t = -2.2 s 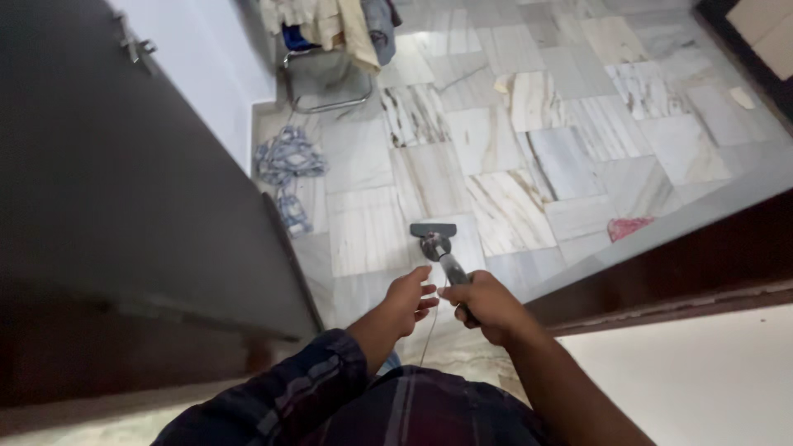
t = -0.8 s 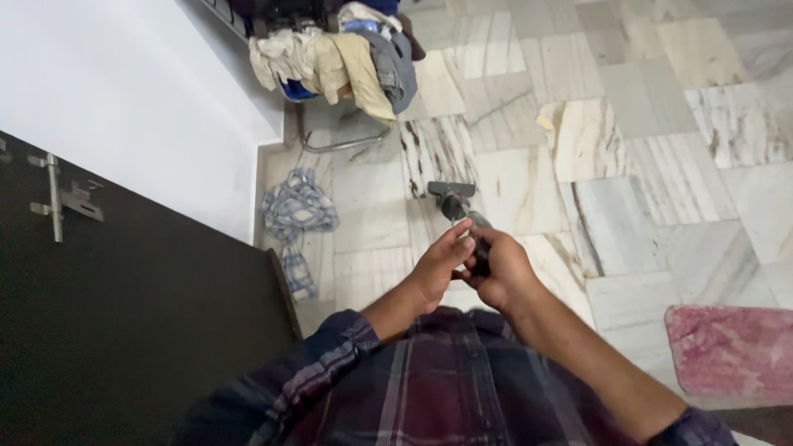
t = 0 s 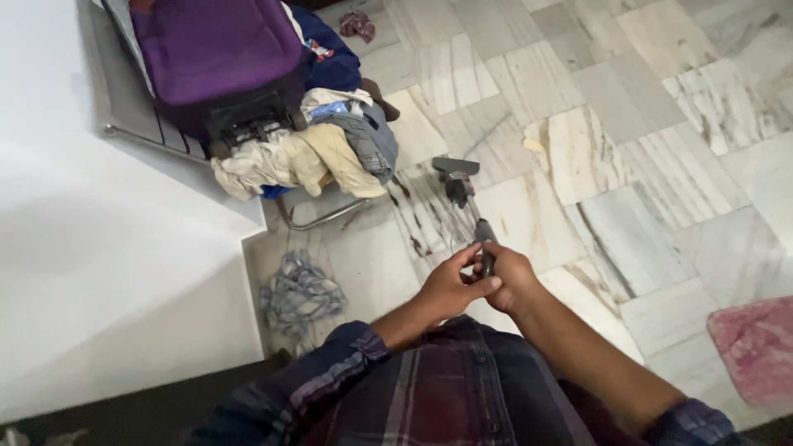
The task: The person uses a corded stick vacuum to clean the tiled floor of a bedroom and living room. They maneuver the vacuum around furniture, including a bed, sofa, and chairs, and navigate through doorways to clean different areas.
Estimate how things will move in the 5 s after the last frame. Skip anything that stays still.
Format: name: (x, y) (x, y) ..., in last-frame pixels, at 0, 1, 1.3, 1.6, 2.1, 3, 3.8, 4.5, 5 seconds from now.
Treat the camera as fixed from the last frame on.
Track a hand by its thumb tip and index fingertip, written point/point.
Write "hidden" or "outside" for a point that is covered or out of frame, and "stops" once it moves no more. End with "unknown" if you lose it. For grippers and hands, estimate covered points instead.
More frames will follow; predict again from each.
gray corded stick vacuum: (463, 197) (483, 62) (497, 55) (488, 14) outside outside outside outside outside
left hand: (497, 281)/(486, 244) (495, 119)/(486, 93) (510, 106)/(499, 89) (507, 61)/(500, 27) (473, 1)/outside outside outside outside outside
right hand: (489, 242)/(480, 251) (484, 106)/(474, 117) (510, 108)/(500, 115) (501, 54)/(494, 66) (491, 3)/(477, 8) outside outside outside outside

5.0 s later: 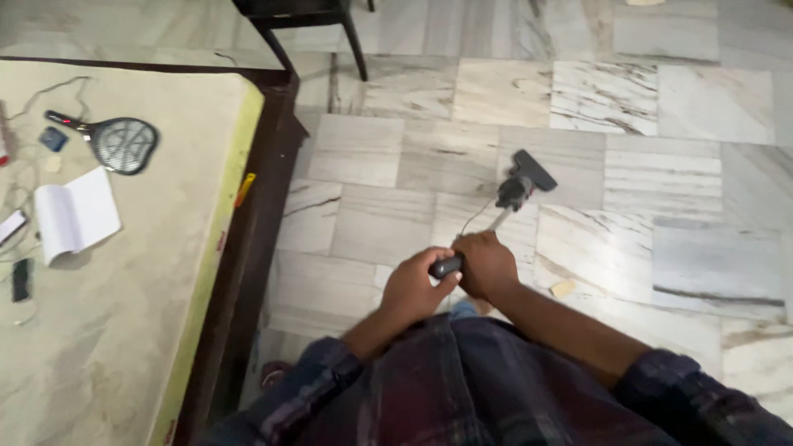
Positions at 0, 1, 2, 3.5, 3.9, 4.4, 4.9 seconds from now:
gray corded stick vacuum: (511, 199) (608, 109) (582, 66) (683, 11) outside outside outside
left hand: (461, 275)/(451, 253) (574, 180)/(567, 157) (539, 127)/(547, 110) (635, 113)/(646, 90) (615, 70)/(634, 48) (570, 27)/(592, 16) (557, 11)/(567, 8)
right hand: (461, 267)/(457, 254) (566, 187)/(601, 148) (533, 141)/(570, 131) (649, 115)/(659, 87) (632, 57)/(625, 55) outside/(596, 2) outside

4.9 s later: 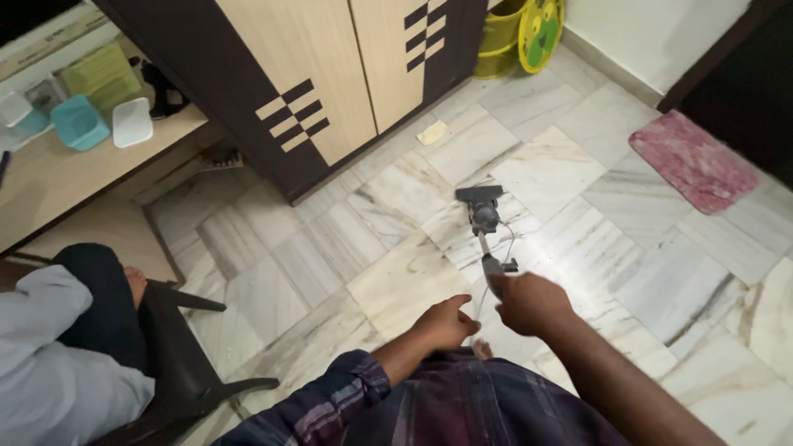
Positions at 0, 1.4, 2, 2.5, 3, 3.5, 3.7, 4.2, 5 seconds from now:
gray corded stick vacuum: (484, 224) (509, 144) (483, 117) (466, 102) (458, 72) (495, 42) (499, 39) (521, 27) (526, 38)
left hand: (476, 328)/(467, 297) (392, 315)/(380, 323) (372, 264)/(365, 272) (438, 151)/(434, 157) (473, 108)/(465, 96) (482, 82)/(478, 77) (498, 60)/(491, 58) (497, 55)/(493, 54) (486, 39)/(486, 42)
right hand: (500, 311)/(500, 293) (521, 201)/(519, 207) (479, 158)/(479, 168) (485, 143)/(477, 145) (479, 115)/(464, 114) (493, 96)/(503, 65) (482, 85)/(484, 80) (483, 77)/(486, 74) (477, 66)/(486, 66)

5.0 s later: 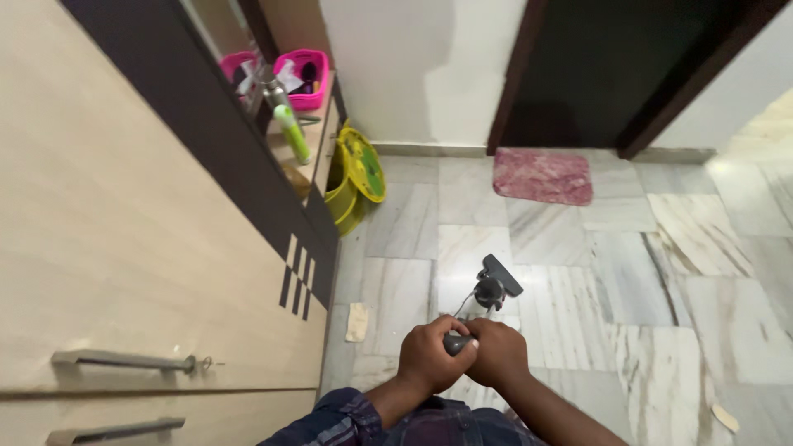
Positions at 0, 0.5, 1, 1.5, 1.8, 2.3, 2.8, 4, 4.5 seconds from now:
gray corded stick vacuum: (489, 295) (564, 269) (622, 259) (651, 245) (656, 225) (643, 202) (638, 191) (739, 215) (781, 206)
left hand: (474, 347)/(463, 335) (533, 352)/(528, 332) (608, 324)/(595, 311) (662, 292)/(636, 279) (644, 287)/(629, 265) (623, 252)/(613, 242) (605, 226)/(596, 220) (727, 271)/(716, 258) (750, 243)/(730, 237)
right hand: (459, 349)/(461, 336) (534, 343)/(537, 340) (584, 326)/(587, 321) (611, 296)/(615, 287) (609, 287)/(608, 271) (590, 263)/(596, 261) (585, 241)/(590, 238) (681, 291)/(689, 273) (698, 327)/(687, 327)

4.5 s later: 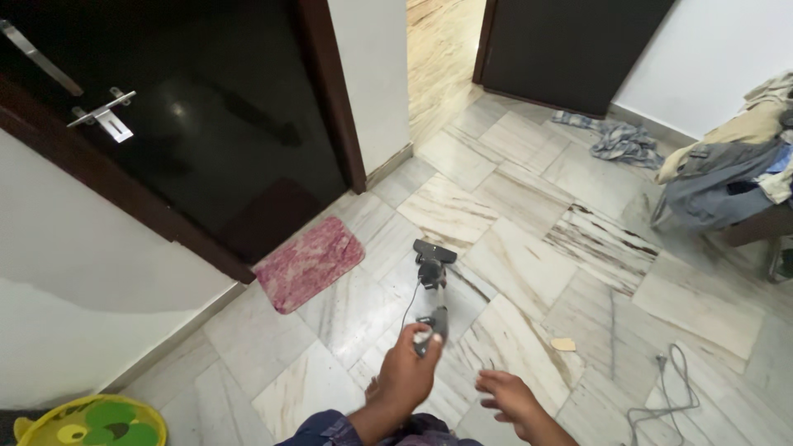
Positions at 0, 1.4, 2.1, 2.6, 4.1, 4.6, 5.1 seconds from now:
gray corded stick vacuum: (434, 279) (440, 245) (421, 226) (417, 220) (432, 177) (435, 169) (434, 167)
left hand: (437, 339)/(425, 331) (464, 325)/(469, 331) (452, 281)/(462, 305) (440, 270)/(450, 289) (439, 225)/(452, 244) (447, 218)/(460, 234) (444, 196)/(439, 193)
right hand: (482, 380)/(479, 375) (499, 320)/(496, 326) (443, 313)/(458, 291) (428, 297)/(440, 270) (456, 217)/(470, 211) (457, 224)/(467, 217) (449, 195)/(463, 191)

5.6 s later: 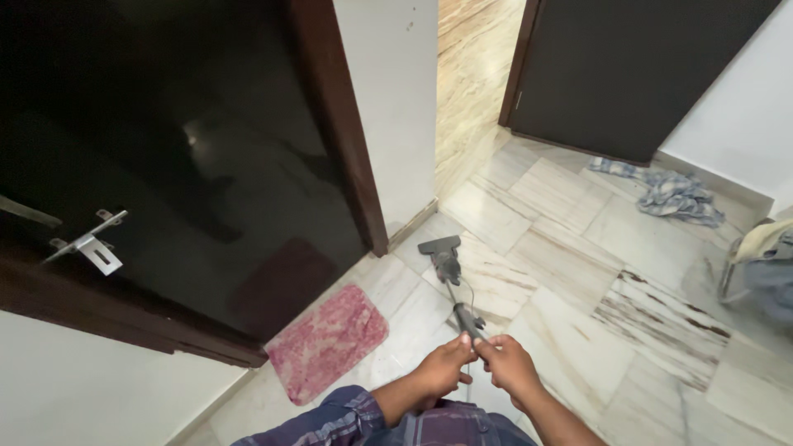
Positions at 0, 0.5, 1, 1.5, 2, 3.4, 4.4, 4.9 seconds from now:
gray corded stick vacuum: (449, 274) (423, 265) (422, 238) (449, 220) (469, 211) (486, 150) (556, 137) (559, 117)
left hand: (466, 337)/(473, 336) (436, 333)/(419, 302) (408, 300)/(394, 280) (452, 273)/(450, 255) (479, 253)/(478, 238) (471, 182)/(468, 175) (599, 194)/(589, 216) (606, 178)/(599, 190)
right hand: (479, 342)/(484, 350) (437, 314)/(421, 327) (443, 312)/(435, 322) (455, 250)/(452, 246) (470, 264)/(462, 242) (467, 214)/(482, 186) (596, 194)/(589, 208) (613, 168)/(611, 185)

